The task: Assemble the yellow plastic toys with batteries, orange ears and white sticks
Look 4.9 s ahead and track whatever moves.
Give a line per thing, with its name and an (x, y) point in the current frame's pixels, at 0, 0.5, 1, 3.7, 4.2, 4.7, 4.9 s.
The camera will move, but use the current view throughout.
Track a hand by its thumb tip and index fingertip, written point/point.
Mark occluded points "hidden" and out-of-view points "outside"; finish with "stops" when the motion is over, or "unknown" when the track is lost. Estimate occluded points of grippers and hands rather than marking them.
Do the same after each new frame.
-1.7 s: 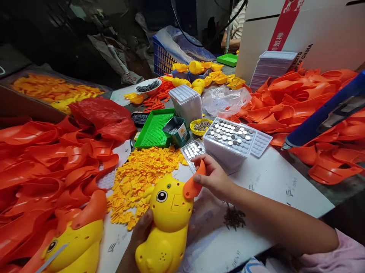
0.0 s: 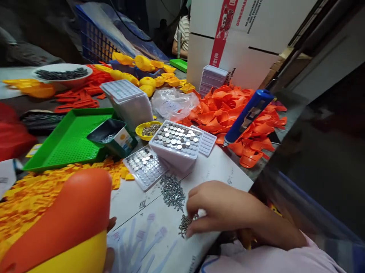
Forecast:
orange plastic ear: hidden hidden (207, 213) hidden hidden (66, 200) (72, 195)
white plastic stick: hidden hidden hidden (139, 254) (126, 221) (145, 207) (145, 196)
right hand: (188, 228)/(194, 214) (233, 167)/(240, 165) (226, 212)/(223, 216) (162, 225)/(146, 235) (136, 218)/(137, 214) (114, 235)/(128, 222) (128, 204)/(133, 205)

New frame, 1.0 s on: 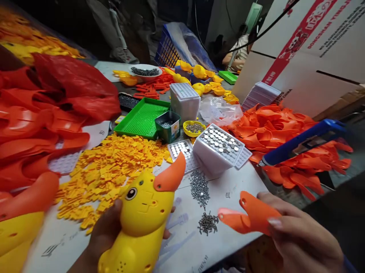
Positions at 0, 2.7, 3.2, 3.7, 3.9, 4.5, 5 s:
yellow plastic duck toy: hidden hidden hidden (140, 213) (138, 214) (147, 216) (156, 219)
orange plastic ear: (252, 215) hidden hidden (149, 157) (147, 156) (156, 160) (161, 166)
white plastic stick: hidden (166, 224) (171, 191) (187, 187) (193, 177) (196, 183) (210, 197)
right hand: (274, 222)/(272, 224) (185, 211)/(175, 211) (180, 192)/(179, 189) (172, 195)/(173, 193) (186, 177)/(183, 181) (189, 181)/(190, 186) (188, 187)/(184, 197)

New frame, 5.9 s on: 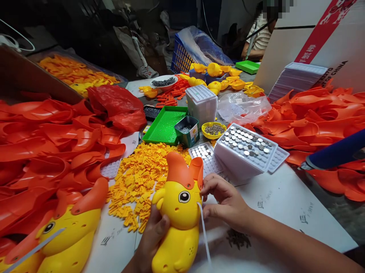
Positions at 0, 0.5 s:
yellow plastic duck toy: (178, 227) (185, 231)
orange plastic ear: (197, 169) (208, 175)
orange plastic ear: (179, 170) (188, 177)
white plastic stick: (204, 231) (200, 243)
left hand: (166, 214)/(167, 194) (175, 229)/(187, 206)
right hand: (202, 216)/(204, 198) (206, 232)/(199, 166)

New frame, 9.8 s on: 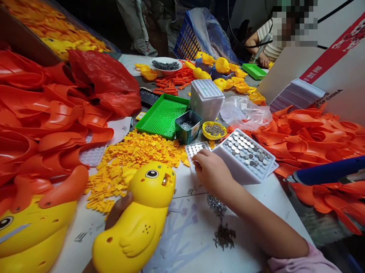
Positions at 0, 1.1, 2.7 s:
yellow plastic duck toy: (140, 220) (142, 219) (150, 220)
left hand: (133, 190)/(164, 184) (132, 192)/(168, 185) (144, 198)/(163, 193)
right hand: (198, 165)/(193, 166) (197, 164)/(194, 166) (177, 189)/(175, 191)

